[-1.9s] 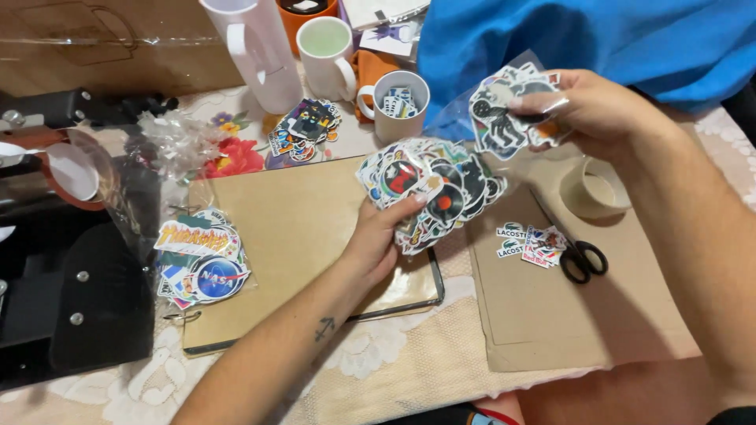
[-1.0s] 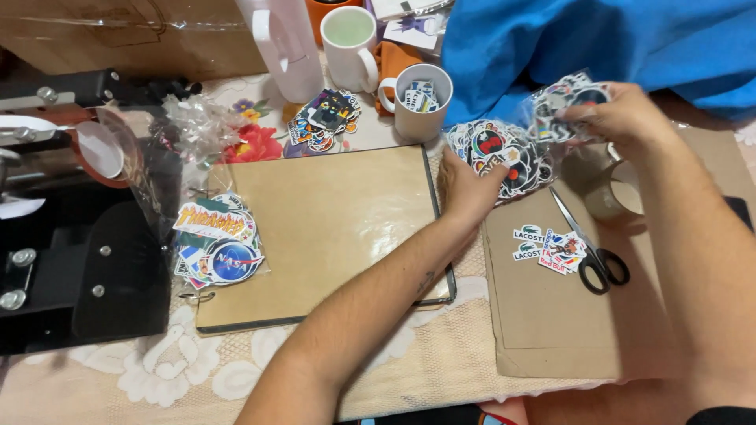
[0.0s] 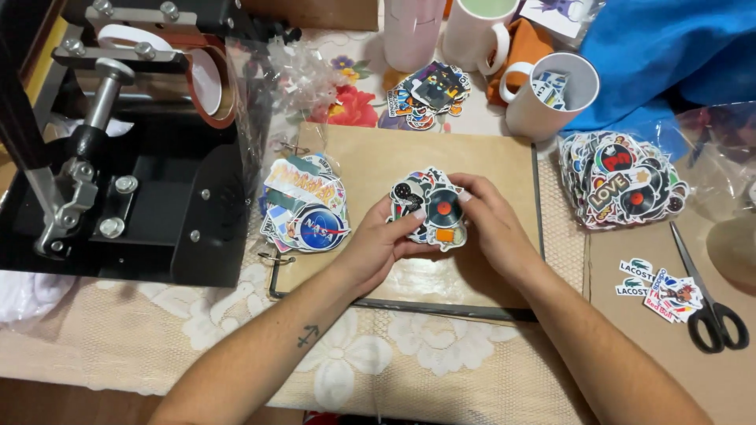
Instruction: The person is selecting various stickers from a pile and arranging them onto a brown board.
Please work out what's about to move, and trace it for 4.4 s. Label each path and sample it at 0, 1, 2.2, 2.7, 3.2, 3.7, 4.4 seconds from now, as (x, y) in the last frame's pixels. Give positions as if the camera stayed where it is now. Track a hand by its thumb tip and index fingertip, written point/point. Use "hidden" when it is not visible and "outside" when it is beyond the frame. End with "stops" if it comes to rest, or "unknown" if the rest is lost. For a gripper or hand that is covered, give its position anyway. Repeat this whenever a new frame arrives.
stack of assorted stickers: (428, 209) (415, 207) (413, 206) (413, 206) (413, 207) (406, 200) (402, 193)
vinyl record sticker: (443, 208) (465, 184) hidden hidden hidden hidden hidden
orange and white sticker: (445, 235) (433, 220) (455, 204) (552, 79) hidden hidden hidden
black astronaut sticker: (409, 203) (404, 202) (401, 201) (403, 200) (428, 232) (469, 182) hidden
left hand: (427, 213)/(427, 197) (427, 217)/(423, 196) (424, 217)/(419, 198) (421, 218)/(417, 199) (418, 212)/(414, 187) (413, 210)/(409, 187) (401, 202)/(406, 177)
right hand: (462, 191)/(449, 176) (477, 185)/(485, 185) (463, 208)/(464, 188) (559, 78)/(585, 41) (421, 230)/(443, 181) (469, 170)/(451, 169) (423, 231)/(459, 214)

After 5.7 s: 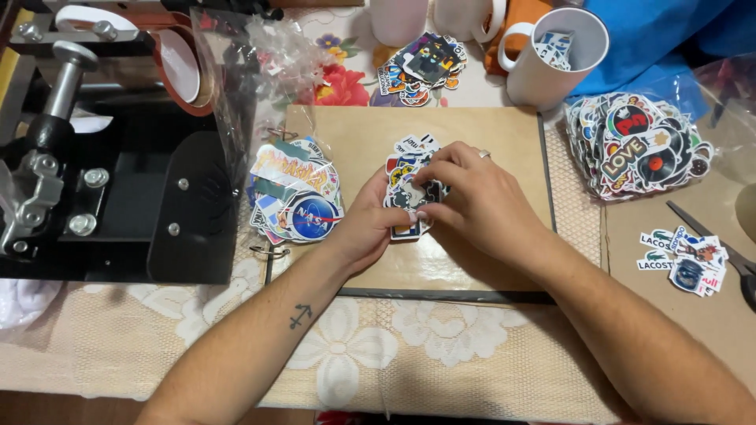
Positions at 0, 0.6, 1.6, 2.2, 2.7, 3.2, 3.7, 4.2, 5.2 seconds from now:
stack of assorted stickers: (411, 184) (418, 187) (416, 187) (416, 188) (417, 186) (419, 188) (420, 177) (419, 169) (425, 177)
dark green cartoon character sticker: (413, 191) (442, 162) (707, 243) (712, 227) (726, 225) (571, 21) hidden hidden hidden
color-bar television sticker: (405, 228) (405, 220) (407, 222) (408, 223) (408, 221) (405, 219) (411, 209) (417, 197) (521, 131)
purple and orange sticker: hidden (418, 192) (420, 192) (422, 193) (422, 192) (418, 191) (427, 178) (427, 182) (426, 189)
left hand: (416, 219)/(420, 164) (422, 211)/(425, 169) (422, 201)/(427, 173) (422, 202)/(427, 175) (422, 201)/(427, 174) (420, 211)/(424, 167) (418, 185)/(422, 162) (410, 182)/(415, 156) (423, 188)/(425, 163)
right hand: (424, 214)/(418, 177) (456, 164)/(460, 147) (728, 242)/(725, 250) (733, 229)/(741, 235) (738, 235)/(747, 240) (587, 22)/(592, 19) (425, 208)/(446, 174) (422, 213)/(428, 172) (503, 131)/(516, 110)

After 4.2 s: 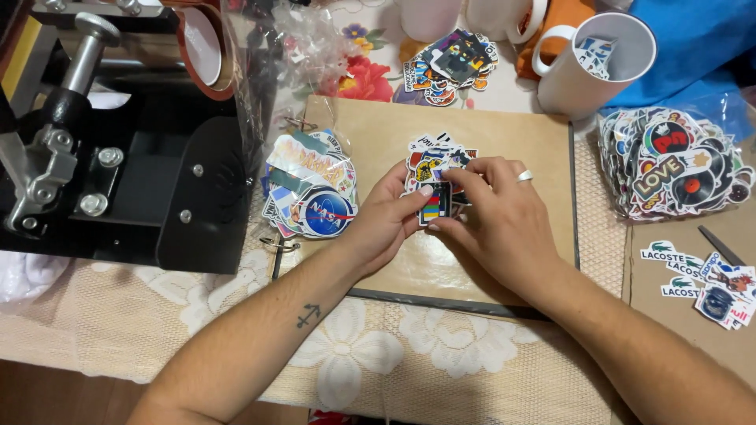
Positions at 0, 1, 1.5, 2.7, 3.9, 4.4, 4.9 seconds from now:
color-bar television sticker: (433, 202) (551, 142) (548, 147) (548, 147) (548, 147) (548, 147) hidden
purple and orange sticker: (446, 188) (445, 196) (459, 191) hidden (535, 132) (535, 132) hidden
green leaf-shaped sticker: hidden hidden hidden (440, 189) (468, 181) (461, 180) (523, 135)
left hand: (427, 186)/(434, 159) (441, 194)/(445, 168) (447, 209)/(445, 165) (442, 203)/(441, 164) stops
right hand: (437, 219)/(448, 178) (531, 140)/(546, 120) (457, 203)/(471, 182) (510, 160)/(514, 133) (458, 197)/(459, 190) (459, 201)/(462, 181) (531, 139)/(537, 122)

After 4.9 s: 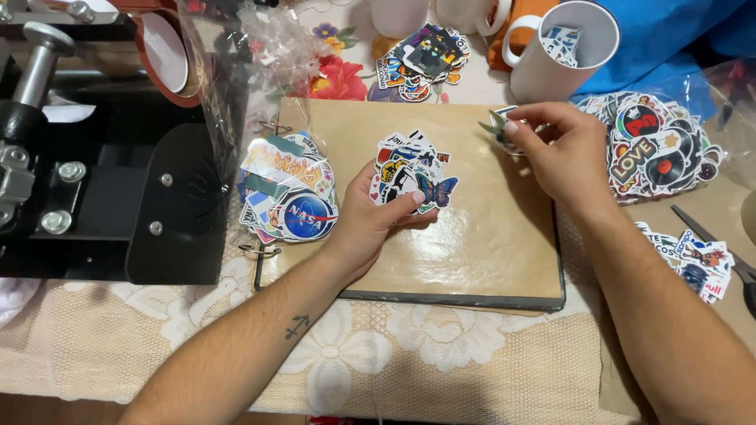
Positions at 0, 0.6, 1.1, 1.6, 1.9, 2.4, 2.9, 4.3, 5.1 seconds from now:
blue butterfly sticker: (436, 190) (474, 141) (512, 128) hidden hidden hidden hidden hidden hidden
green and white sticker: hidden (429, 195) (432, 187) (507, 124) (509, 127) (509, 127) (509, 127) hidden hidden
black and white figure sticker: (404, 183) (403, 183) (405, 184) (404, 186) (415, 185) (424, 182) (446, 167) (513, 131) hidden
round black patterned sticker: hidden hidden hidden hidden hidden hidden hidden (439, 182) (508, 124)
yellow illustrated sticker: hidden hidden hidden hidden hidden hidden (397, 166) (396, 184) (398, 183)
left hand: (423, 196)/(412, 164) (420, 191)/(409, 164) (423, 192)/(414, 166) (402, 176)/(407, 163) (397, 175)/(406, 158) (407, 180)/(407, 155) (409, 181)/(408, 157) (419, 184)/(413, 160) (419, 183)/(413, 160)
right hand: (505, 131)/(511, 114) (482, 141)/(486, 138) (435, 187)/(443, 184) (508, 136)/(529, 97) (424, 198)/(435, 154) (422, 204)/(437, 168) (457, 161)/(453, 152) (437, 193)/(443, 176) (448, 177)/(460, 148)

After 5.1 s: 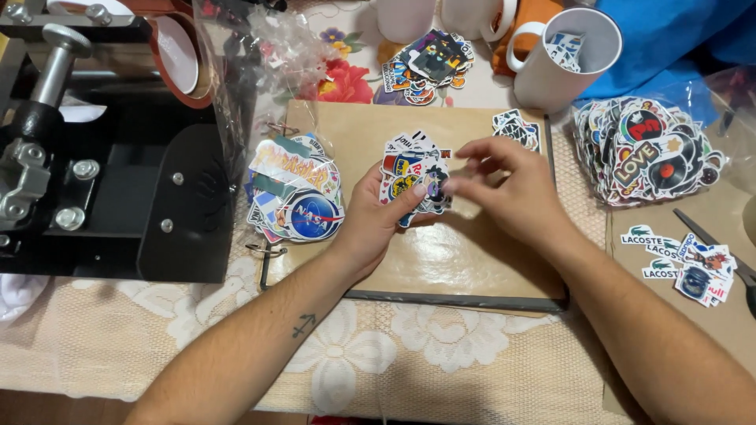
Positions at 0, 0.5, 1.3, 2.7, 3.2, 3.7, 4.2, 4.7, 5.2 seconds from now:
small purple and black sticker: (436, 183) (462, 162) (515, 133) hidden hidden hidden hidden hidden hidden
yellow illustrated sticker: (403, 185) (409, 176) (413, 179) (505, 131) (509, 132) hidden hidden hidden hidden
purple character sticker: hidden hidden hidden (433, 182) (437, 183) (518, 128) stops
Red Bull logo sticker: hidden hidden hidden hidden (422, 167) (429, 175) (436, 177) (604, 235) (634, 244)
right hand: (452, 180)/(464, 152) (465, 160)/(459, 150) (440, 193)/(447, 180) (515, 130)/(518, 113) (447, 185)/(451, 169) (510, 130)/(534, 99) (444, 186)/(448, 167) (619, 241)/(614, 221) (576, 229)/(582, 212)

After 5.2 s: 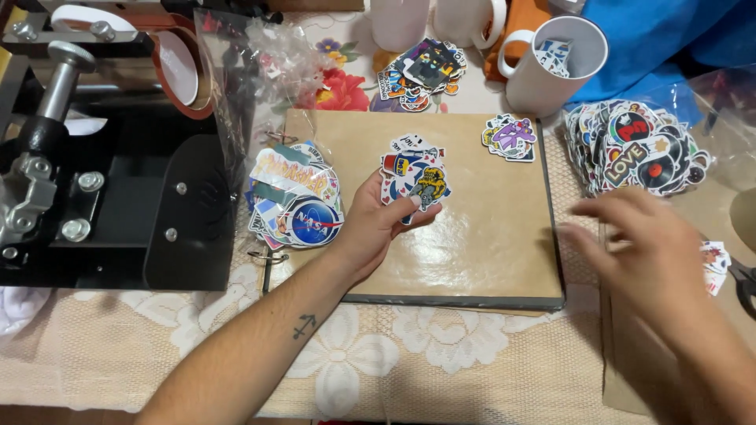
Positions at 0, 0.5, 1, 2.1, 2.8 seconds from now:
Red Bull logo sticker: (623, 246) (667, 259) stops
yellow and grey character sticker: (430, 187) (447, 189) (505, 137) (499, 138) hidden
blue Stitch sticker with hearts: hidden (414, 184) (424, 189) (522, 103) (503, 134)
left hand: (418, 203)/(418, 171) (424, 200)/(418, 172) (421, 198)/(415, 175) (415, 188)/(413, 169) (422, 191)/(419, 170)
right hand: (567, 233)/(572, 216) (458, 193)/(468, 175) (508, 144)/(526, 112) (529, 114)/(533, 112) (433, 194)/(449, 172)

